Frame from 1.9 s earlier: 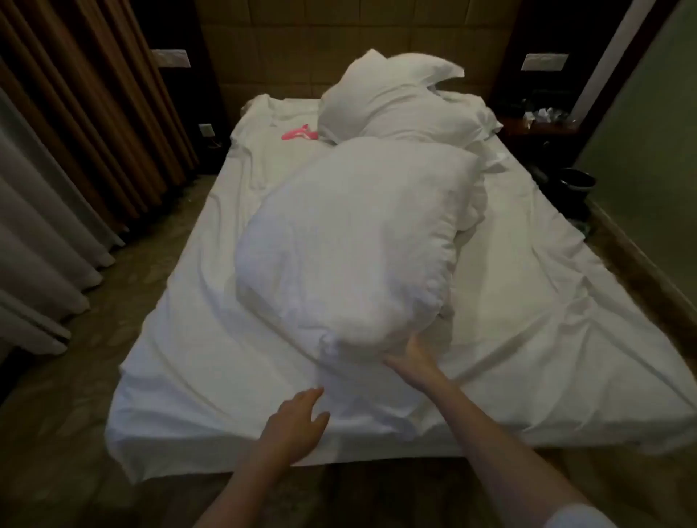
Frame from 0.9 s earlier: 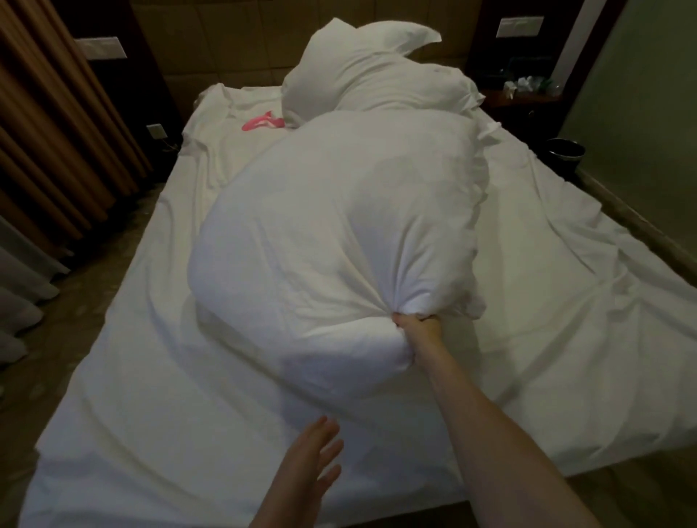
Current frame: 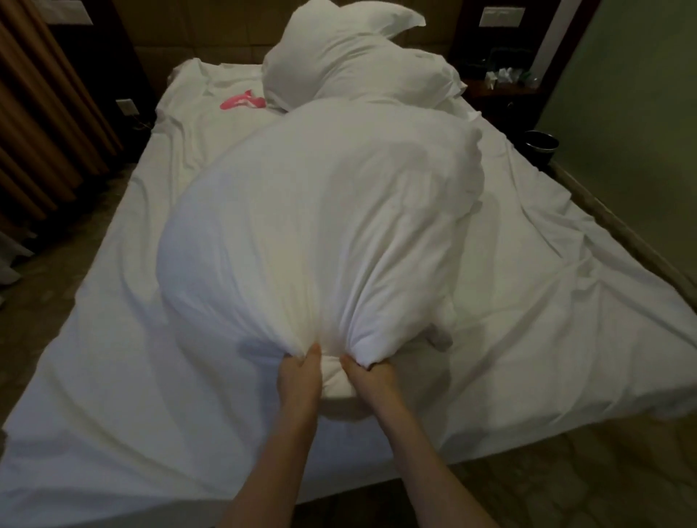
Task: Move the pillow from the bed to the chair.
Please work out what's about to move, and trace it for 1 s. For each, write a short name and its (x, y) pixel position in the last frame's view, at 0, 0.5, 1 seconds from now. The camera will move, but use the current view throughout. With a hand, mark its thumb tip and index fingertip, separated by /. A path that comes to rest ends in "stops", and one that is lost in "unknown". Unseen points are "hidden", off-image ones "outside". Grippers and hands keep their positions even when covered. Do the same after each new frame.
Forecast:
white duvet: (321, 234) (320, 334) (340, 267)
right hand: (346, 355)/(356, 356) outside/(385, 526) (443, 325)/(478, 388)

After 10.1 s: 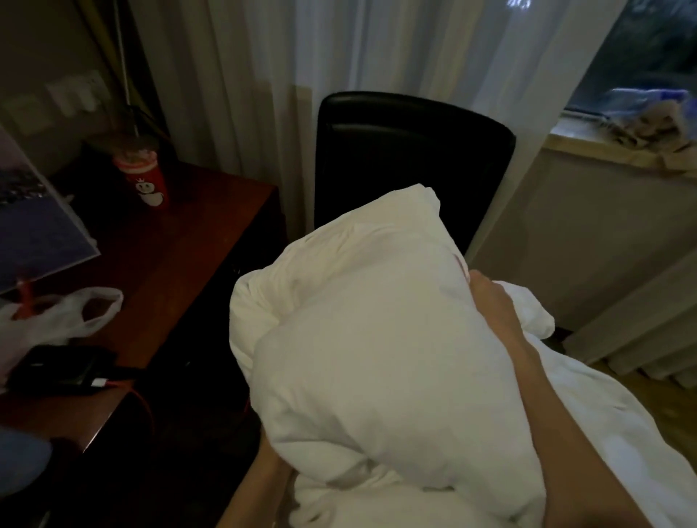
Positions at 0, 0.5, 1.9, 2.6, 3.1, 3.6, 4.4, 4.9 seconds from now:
white duvet: hidden (377, 280) (373, 162) (379, 253) (377, 279) (376, 276) (409, 381) hidden

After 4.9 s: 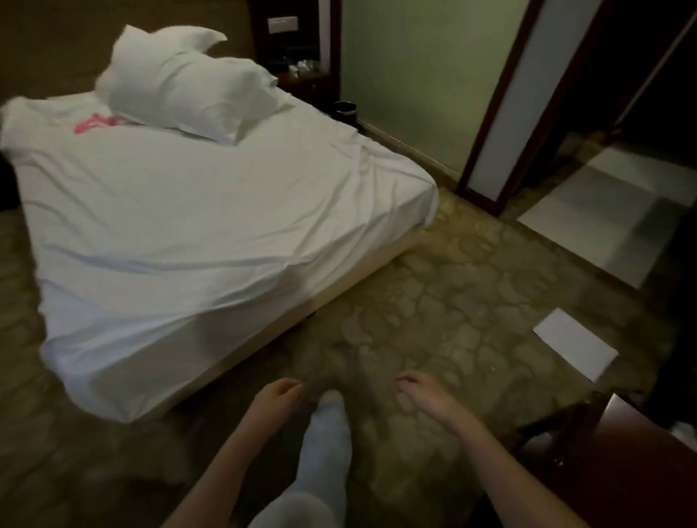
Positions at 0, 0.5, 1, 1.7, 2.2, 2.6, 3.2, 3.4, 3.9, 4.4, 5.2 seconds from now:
left hand: (304, 385)/(310, 387) (330, 299)/(333, 304) (408, 221)/(413, 226) (460, 162)/(465, 163) (463, 129)/(465, 134) (462, 97)/(464, 101) (427, 86)/(430, 87) (407, 85)/(410, 88) (367, 62)/(369, 66) (331, 54)/(334, 53) (271, 54)/(272, 54)
right hand: (399, 384)/(393, 385) (403, 251)/(398, 254) (455, 249)/(451, 249) (496, 165)/(494, 163) (494, 121)/(490, 125) (490, 118)/(488, 119) (440, 77)/(439, 81) (417, 69)/(416, 74) (386, 61)/(385, 64) (341, 51)/(341, 57) (272, 46)/(273, 50)

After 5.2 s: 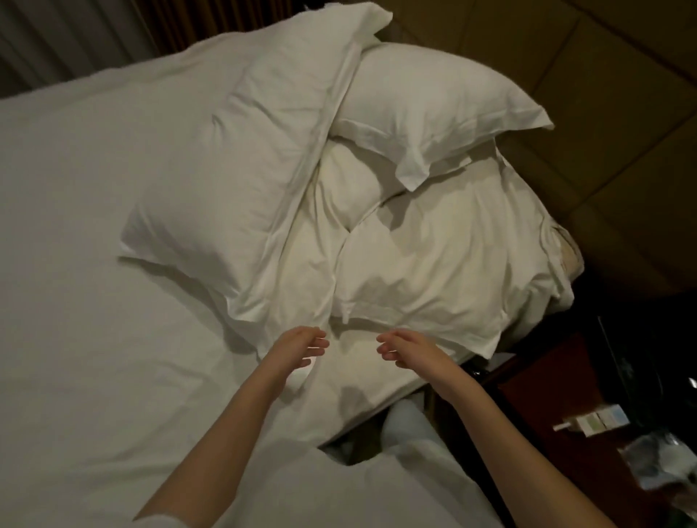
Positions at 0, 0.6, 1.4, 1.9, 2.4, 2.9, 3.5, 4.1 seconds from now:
white pillow: (430, 103) (430, 103) (405, 135) (403, 144) (407, 149) (426, 163) (464, 259) (402, 404)
left hand: (317, 329)/(327, 335) (384, 129)/(384, 136) (362, 68)/(334, 103) (355, 92)/(325, 105) (373, 87)/(331, 113) (386, 110)/(368, 124) (436, 239)/(405, 227) (323, 500)/(305, 484)
right hand: (382, 335)/(375, 341) (455, 100)/(473, 88) (422, 47)/(435, 65) (415, 60)/(430, 78) (452, 72)/(455, 87) (500, 101)/(495, 122) (578, 259)/(563, 276) (541, 327)/(515, 323)

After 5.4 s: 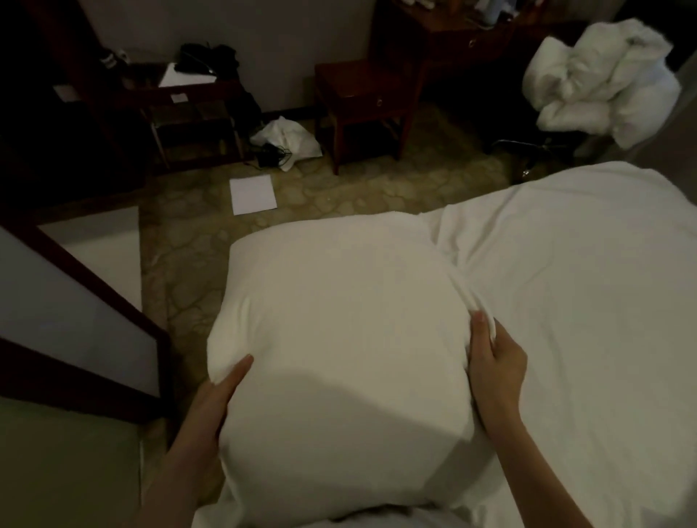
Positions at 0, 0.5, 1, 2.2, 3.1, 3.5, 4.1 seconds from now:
white pillow: (348, 365) (292, 192) (337, 121) (486, 48) (594, 32) outside outside
left hand: (252, 353)/(255, 357) (229, 166)/(230, 180) (296, 102)/(291, 119) (474, 21)/(465, 56) (573, 18)/(571, 24) outside outside
right hand: (482, 315)/(472, 343) (387, 174)/(374, 198) (410, 108)/(395, 120) (533, 45)/(524, 58) (643, 34)/(642, 46) outside outside

